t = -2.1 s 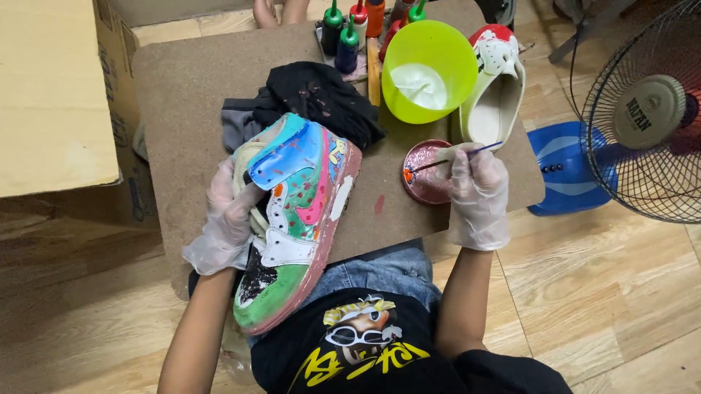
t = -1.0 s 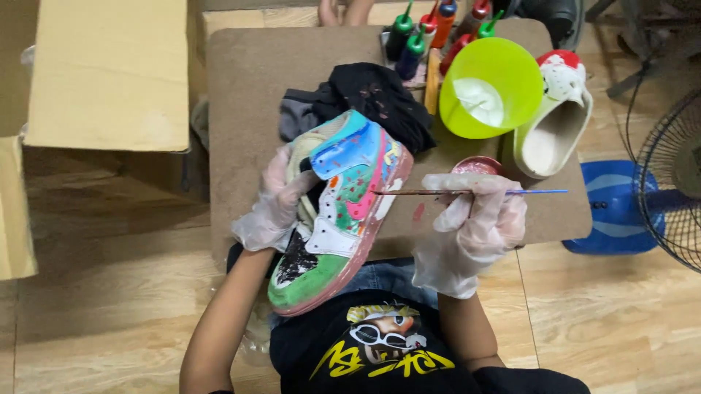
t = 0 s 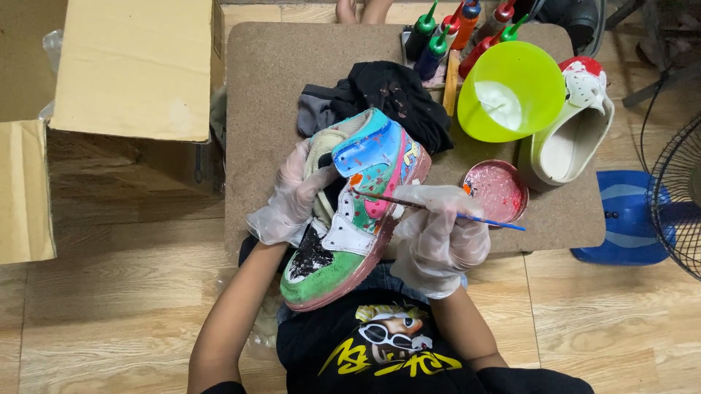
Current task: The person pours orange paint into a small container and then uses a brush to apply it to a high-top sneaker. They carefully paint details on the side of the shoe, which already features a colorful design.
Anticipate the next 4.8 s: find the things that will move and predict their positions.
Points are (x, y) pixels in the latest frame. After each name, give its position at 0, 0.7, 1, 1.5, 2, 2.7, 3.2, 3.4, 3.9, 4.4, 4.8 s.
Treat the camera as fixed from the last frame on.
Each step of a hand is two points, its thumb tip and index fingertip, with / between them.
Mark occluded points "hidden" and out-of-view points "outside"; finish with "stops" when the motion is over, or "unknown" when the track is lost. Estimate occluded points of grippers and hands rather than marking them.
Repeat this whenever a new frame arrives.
thin blue-handled paintbrush: (438, 210) (438, 206) (438, 205) (433, 216) (442, 218) (439, 213) (436, 213) (439, 211) (444, 209) (428, 217) (423, 236)
right hand: (441, 200)/(402, 196) (433, 201)/(420, 200) (427, 198)/(409, 190) (423, 208)/(400, 194) (441, 207)/(412, 205) (441, 207)/(415, 201) (437, 209)/(434, 205) (437, 204)/(431, 197) (440, 202)/(438, 198) (420, 202)/(407, 205) (413, 231)/(393, 233)

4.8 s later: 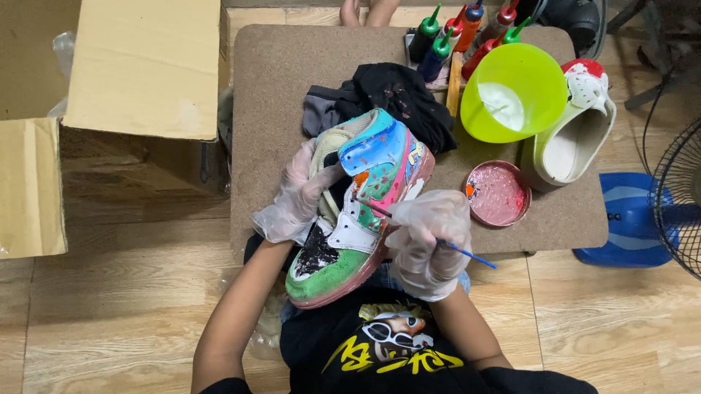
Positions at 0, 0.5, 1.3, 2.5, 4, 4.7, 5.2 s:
thin blue-handled paintbrush: (426, 232) (429, 230) (421, 234) (435, 218) (437, 224) (433, 225) (433, 232)
right hand: (417, 227)/(397, 230) (421, 214)/(416, 228) (414, 219)/(400, 221) (413, 208)/(418, 218) (426, 216)/(422, 217) (437, 225)/(402, 212) (400, 235)/(413, 220)

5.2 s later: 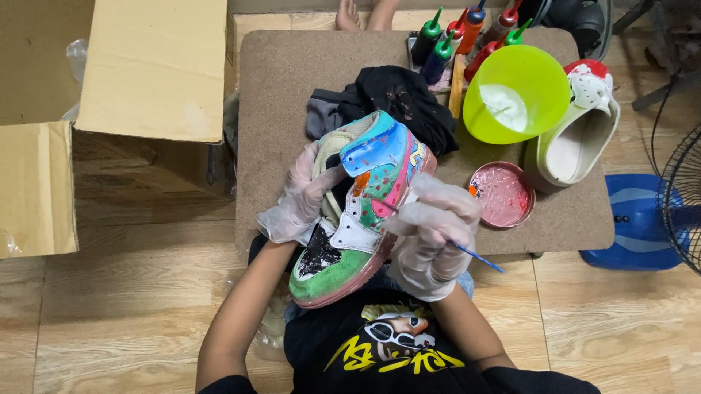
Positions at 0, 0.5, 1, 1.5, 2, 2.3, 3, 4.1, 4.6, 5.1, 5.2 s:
thin blue-handled paintbrush: (433, 231) (551, 185) (536, 177) (543, 177) (493, 182) (462, 187) (452, 212) (449, 217) (437, 213) (496, 211) (543, 206)
right hand: (400, 234)/(413, 219) (580, 185)/(537, 179) (540, 173)/(521, 178) (555, 171)/(531, 174) (516, 169)/(497, 159) (484, 180)/(457, 182) (451, 207)/(443, 194) (446, 208)/(426, 194) (439, 204)/(422, 195) (525, 201)/(513, 191) (545, 197)/(523, 188)

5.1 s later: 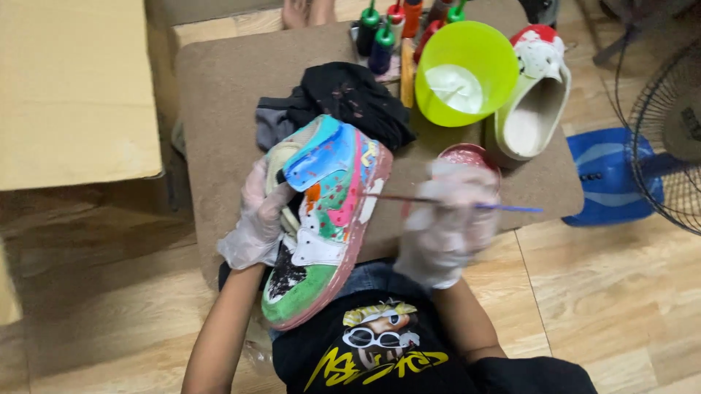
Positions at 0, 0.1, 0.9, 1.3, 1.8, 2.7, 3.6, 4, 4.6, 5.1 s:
thin blue-handled paintbrush: (451, 202) (498, 190) (491, 162) (493, 160) (516, 162) (396, 172) (384, 200) (393, 197) (461, 205) (441, 191)
right hand: (476, 190)/(466, 179) (497, 182)/(477, 174) (491, 152)/(482, 150) (501, 150)/(491, 145) (531, 154)/(518, 147) (416, 159)/(393, 154) (379, 192)/(373, 189) (390, 185)/(371, 188) (439, 190)/(433, 194) (424, 180)/(418, 184)

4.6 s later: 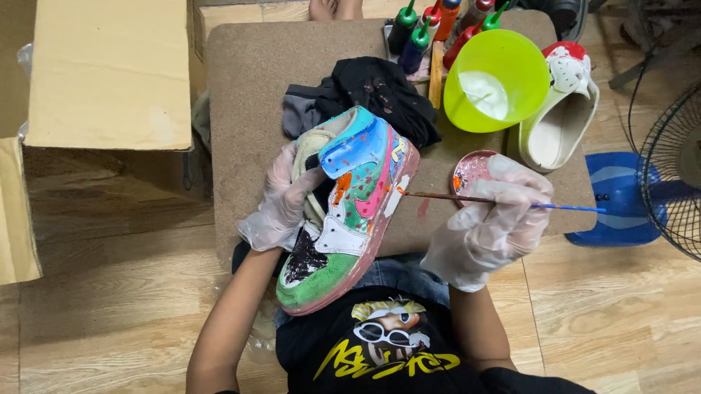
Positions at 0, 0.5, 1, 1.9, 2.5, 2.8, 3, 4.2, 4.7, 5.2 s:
thin blue-handled paintbrush: (502, 201) (477, 188) (463, 200) (463, 198) (480, 194) (466, 197) (470, 185) (473, 186) (473, 183) (470, 171)
right hand: (481, 185)/(474, 189) (462, 176)/(455, 179) (468, 189)/(439, 189) (458, 187)/(442, 190) (476, 177)/(456, 180) (462, 182)/(433, 186) (468, 173)/(447, 177) (477, 173)/(453, 170) (483, 174)/(469, 164) (489, 160)/(469, 156)

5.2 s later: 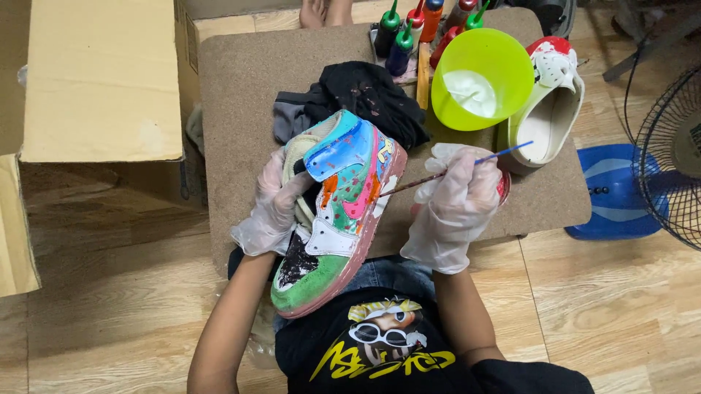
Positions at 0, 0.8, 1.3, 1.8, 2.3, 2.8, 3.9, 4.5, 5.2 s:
thin blue-handled paintbrush: (452, 170) (426, 168) (446, 165) (469, 177) (469, 215) (451, 222) (445, 213) (452, 211) (449, 207)
right hand: (470, 158)/(451, 155) (437, 150)/(412, 168) (459, 153)/(438, 154) (477, 166)/(458, 181) (440, 205)/(438, 210) (426, 212)/(424, 207) (423, 200)/(419, 205) (435, 207)/(442, 200) (427, 197)/(424, 200)

